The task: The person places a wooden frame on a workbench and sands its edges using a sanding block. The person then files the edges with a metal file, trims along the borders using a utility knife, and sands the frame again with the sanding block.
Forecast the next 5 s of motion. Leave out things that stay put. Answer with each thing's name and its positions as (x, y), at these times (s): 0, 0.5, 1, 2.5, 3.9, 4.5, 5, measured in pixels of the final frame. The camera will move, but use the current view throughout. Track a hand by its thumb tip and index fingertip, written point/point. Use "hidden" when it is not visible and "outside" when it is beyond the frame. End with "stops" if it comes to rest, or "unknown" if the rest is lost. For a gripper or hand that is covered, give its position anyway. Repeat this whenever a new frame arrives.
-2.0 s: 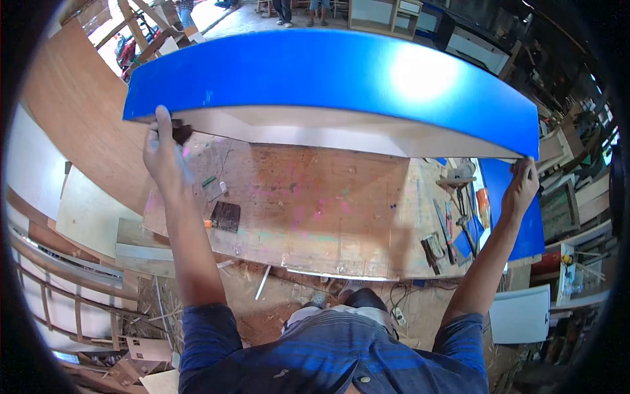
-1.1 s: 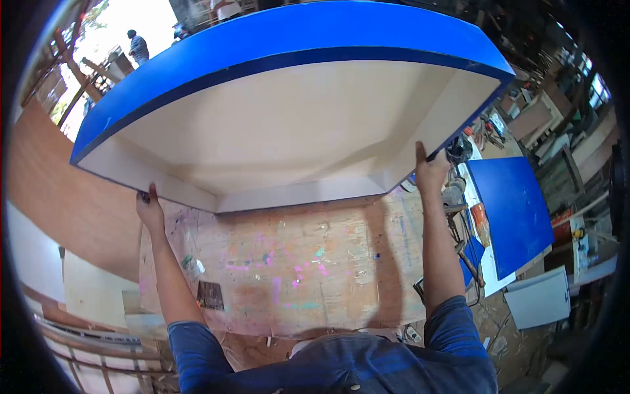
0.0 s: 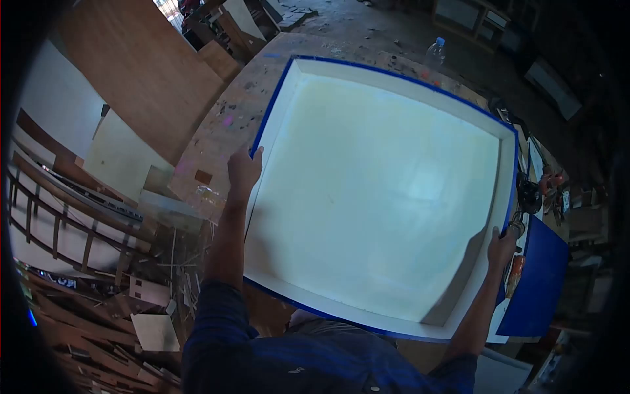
blue-edged wooden box frame with white interior: (374, 197) (366, 205) (359, 208) (383, 242) (404, 244) (406, 247) (415, 256)
dark sanding block: (449, 306) (449, 306) (449, 306) (449, 306) (457, 308) stops
left hand: (261, 149)/(251, 153) (273, 166)/(264, 166) (252, 213)/(245, 206) (348, 324)/(349, 316) (423, 340)/(428, 329) (417, 348)/(436, 338) (434, 341)/(435, 328)
right hand: (496, 229)/(504, 229) (468, 232)/(473, 234) (467, 235)/(472, 236) (455, 327)/(463, 322) (456, 318)/(467, 305) (467, 312)/(470, 302) (456, 318)/(471, 299)

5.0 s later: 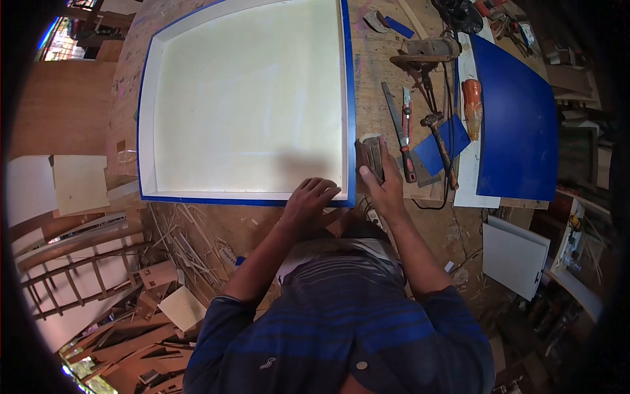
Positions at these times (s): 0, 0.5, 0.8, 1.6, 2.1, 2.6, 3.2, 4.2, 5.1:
blue-edged wooden box frame with white interior: (248, 102) (244, 99) (241, 99) (249, 78) (249, 78) (250, 81) (251, 84) (242, 111) (233, 120)
dark sanding block: (372, 158) (349, 179) (344, 72) outside outside outside (342, 67) (349, 151) (353, 197)
left hand: (345, 211)/(339, 190) (351, 210)/(337, 198) (355, 210)/(335, 202) (357, 197)/(340, 191) (357, 193)/(341, 189) (358, 191)/(340, 187) (356, 199)/(341, 188) (325, 211)/(301, 198) (323, 210)/(301, 198)
right hand: (363, 170)/(380, 137) (353, 200)/(352, 177) (350, 94)/(347, 66) (340, 12)/outside outside outside (348, 92)/(346, 63) (353, 170)/(356, 144) (357, 211)/(359, 189)

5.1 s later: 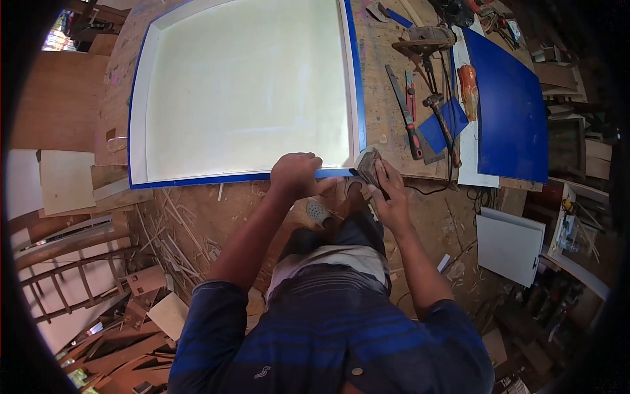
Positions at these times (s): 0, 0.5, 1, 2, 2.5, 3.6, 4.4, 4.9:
blue-edged wooden box frame with white interior: (244, 87) (246, 86) (255, 67) (259, 61) (255, 52) (256, 50) (254, 67) (251, 79)
dark sanding block: (369, 165) (367, 151) (368, 114) (355, 55) (365, 98) outside (370, 103) (399, 228)
left hand: (338, 181)/(312, 171) (338, 185)/(312, 174) (341, 183)/(315, 170) (334, 182)/(315, 170) (363, 174)/(329, 172) (361, 167)/(330, 168) (345, 161)/(333, 169) (366, 198)/(376, 161)
right hand: (372, 182)/(375, 157) (371, 170)/(371, 145) (368, 131)/(373, 106) (362, 74)/(356, 50) (364, 119)/(369, 90) outside (366, 116)/(378, 91) (394, 240)/(406, 222)

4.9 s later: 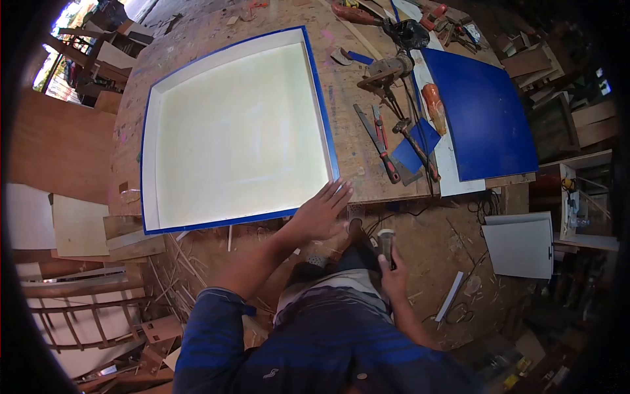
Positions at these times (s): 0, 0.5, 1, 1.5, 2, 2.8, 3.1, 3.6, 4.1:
blue-edged wooden box frame with white interior: (236, 136) (239, 127) (217, 145) (212, 157) (217, 156) (228, 144) (231, 137) (236, 125) (240, 118)
dark sanding block: (386, 246) (398, 227) (324, 184) (316, 189) (318, 187) (307, 116) (301, 73) (298, 60) (295, 47)
left hand: (347, 222)/(350, 189) (350, 199)/(344, 165) (286, 197)/(281, 194) (285, 197)/(280, 200) (284, 198)/(280, 199) stops
right hand: (382, 257)/(392, 240) (393, 236)/(402, 218) (340, 197)/(317, 184) (327, 190)/(313, 192) (332, 184)/(315, 186) (316, 118)/(305, 119) (310, 73)/(300, 75) (307, 59)/(298, 61) (305, 52)/(298, 53)

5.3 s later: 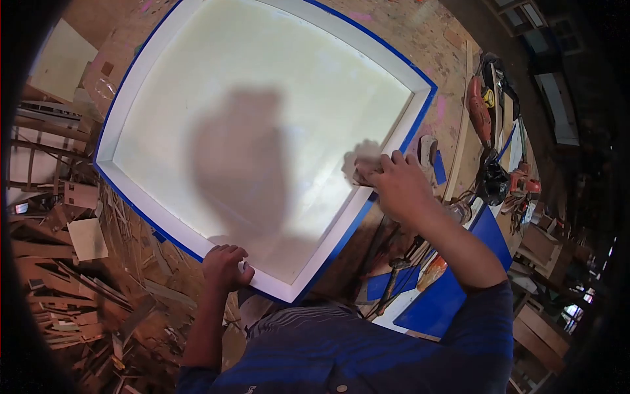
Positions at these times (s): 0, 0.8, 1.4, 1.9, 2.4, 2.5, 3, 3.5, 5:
blue-edged wooden box frame with white interior: (260, 140) (259, 140) (254, 138) (245, 131) (251, 127) stops
dark sanding block: (368, 170) (412, 107) (385, 149) (287, 295) (359, 315) (359, 305) (383, 270) (385, 262) (372, 233)
left hand: (247, 267)/(243, 258) (246, 267)/(243, 258) (246, 267)/(242, 260) (247, 276)/(247, 268) (287, 310)/(317, 301) (297, 293)/(331, 285) (405, 167)/(427, 139) (446, 138)/(452, 99) (411, 188)/(397, 150)
right hand: (381, 185)/(362, 171) (421, 112)/(409, 107) (395, 160)/(379, 151) (291, 307)/(285, 294) (348, 323)/(369, 314) (347, 314)/(367, 303) (367, 278)/(384, 262) (375, 272)/(391, 254) (359, 243)/(378, 225)

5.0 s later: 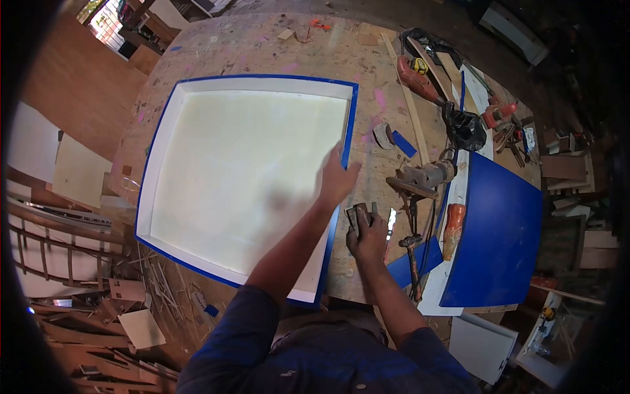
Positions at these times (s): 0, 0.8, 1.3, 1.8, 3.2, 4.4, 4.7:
blue-edged wooden box frame with white interior: (248, 179) (248, 179) (246, 177) (247, 175) (247, 206) (251, 190) (252, 186)
dark sanding block: (359, 218) (356, 220) (361, 221) (349, 253) hidden hidden hidden
metal file with red and black handle: (374, 209) (374, 209) (374, 209) (374, 209) (322, 220) (332, 184) (336, 177)
left hand: (359, 161)/(338, 142) (319, 253)/(322, 241) (333, 198)/(337, 197) (331, 205)/(339, 210) (321, 268)/(318, 235) (329, 244)/(325, 206) (331, 236)/(327, 201)
right hand: (353, 231)/(360, 208) (353, 230)/(356, 209) (355, 235)/(361, 213) (350, 267)/(355, 249) (328, 209)/(327, 209) (334, 164)/(339, 167) (343, 155)/(344, 155)

